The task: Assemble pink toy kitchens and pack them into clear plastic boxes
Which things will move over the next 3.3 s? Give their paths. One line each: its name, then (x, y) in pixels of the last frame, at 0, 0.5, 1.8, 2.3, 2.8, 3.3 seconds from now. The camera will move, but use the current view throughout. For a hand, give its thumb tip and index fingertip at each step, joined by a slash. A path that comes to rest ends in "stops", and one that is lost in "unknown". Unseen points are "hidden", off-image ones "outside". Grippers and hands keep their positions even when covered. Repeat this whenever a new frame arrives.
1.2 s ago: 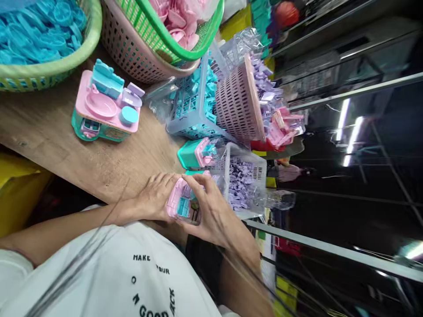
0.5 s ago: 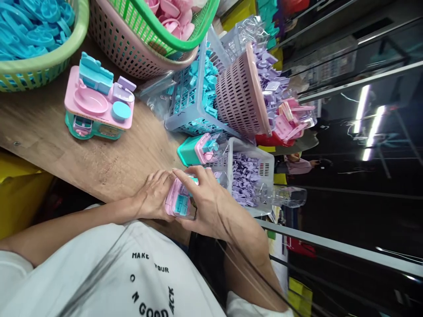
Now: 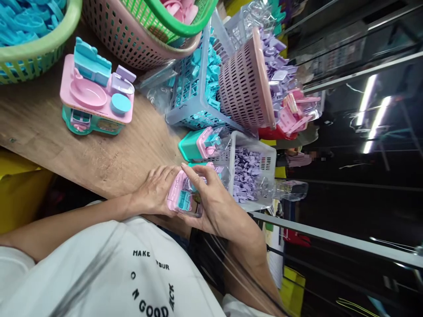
pink and teal toy kitchen: (182, 194) (182, 193) (180, 192) (178, 191) (214, 168) (210, 175)
pink and teal toy kitchen: (96, 95) (96, 95) (96, 95) (96, 95) (87, 110) (172, 164)
clear plastic box cover: (190, 196) (190, 195) hidden (184, 196) (223, 160) (218, 168)
left hand: (178, 212)/(183, 172) (182, 212)/(183, 172) (179, 212)/(184, 174) (172, 211)/(179, 169) (73, 121)/(12, 58) (102, 181)/(100, 156)

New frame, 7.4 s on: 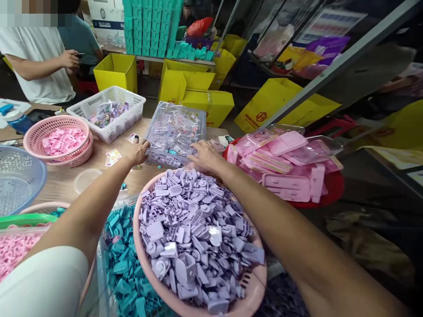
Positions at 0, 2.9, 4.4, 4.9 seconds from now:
pale blue crate of clear covers: (175, 134) outside hidden hidden
pink plastic bag: (213, 150) (80, 230) (89, 154) (117, 183)
right hand: (190, 156)/(190, 148) outside (75, 156)/(83, 150) outside

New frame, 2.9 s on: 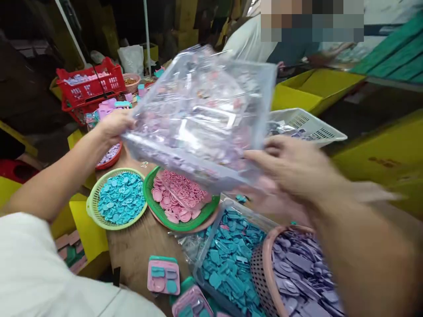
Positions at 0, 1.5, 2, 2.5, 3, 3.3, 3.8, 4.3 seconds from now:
clear plastic box cover: hidden hidden hidden hidden (64, 184) outside outside (113, 261)
pale blue crate of clear covers: (202, 114) hidden hidden hidden (102, 175) stops
pink plastic bag: (291, 201) (264, 149) (263, 190) stops
right hand: (245, 155)/(247, 157) (285, 149)/(286, 147) outside unknown

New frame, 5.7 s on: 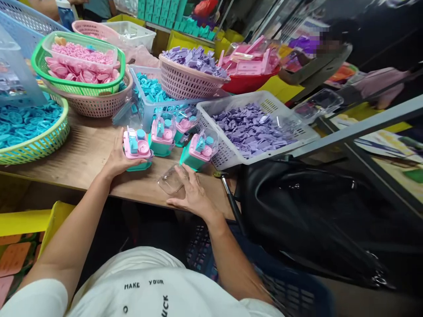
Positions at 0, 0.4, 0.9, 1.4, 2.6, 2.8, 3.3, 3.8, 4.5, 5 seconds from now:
pink and teal toy kitchen: (137, 149) (137, 150) (140, 155) (143, 157) (142, 163) stops
clear plastic box cover: (172, 180) (171, 182) (172, 193) (133, 150) (137, 158) stops
left hand: (145, 164)/(125, 128) (144, 164)/(126, 129) (146, 168)/(133, 137) (151, 172)/(136, 148) (158, 177)/(136, 151) (158, 177)/(135, 152) (157, 177)/(137, 153) (154, 175)/(137, 156) (155, 179)/(139, 154) (156, 181)/(141, 152)
right hand: (169, 199)/(176, 166) (170, 196)/(173, 167) (180, 207)/(162, 177) (139, 172)/(118, 130) (141, 179)/(121, 146) (141, 179)/(119, 148) (146, 177)/(118, 148) (144, 177)/(118, 154) (143, 178)/(121, 152) (144, 174)/(122, 145)

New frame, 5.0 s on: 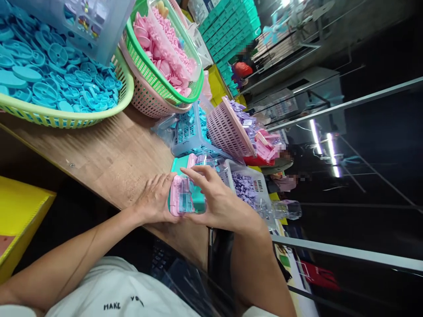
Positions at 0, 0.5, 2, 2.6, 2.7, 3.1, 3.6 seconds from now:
right hand: (185, 212)/(180, 170) (184, 211)/(178, 172) (181, 213)/(172, 176) (180, 216)/(173, 175) (180, 215)/(171, 175) (181, 214)/(172, 172) (178, 218)/(182, 169)

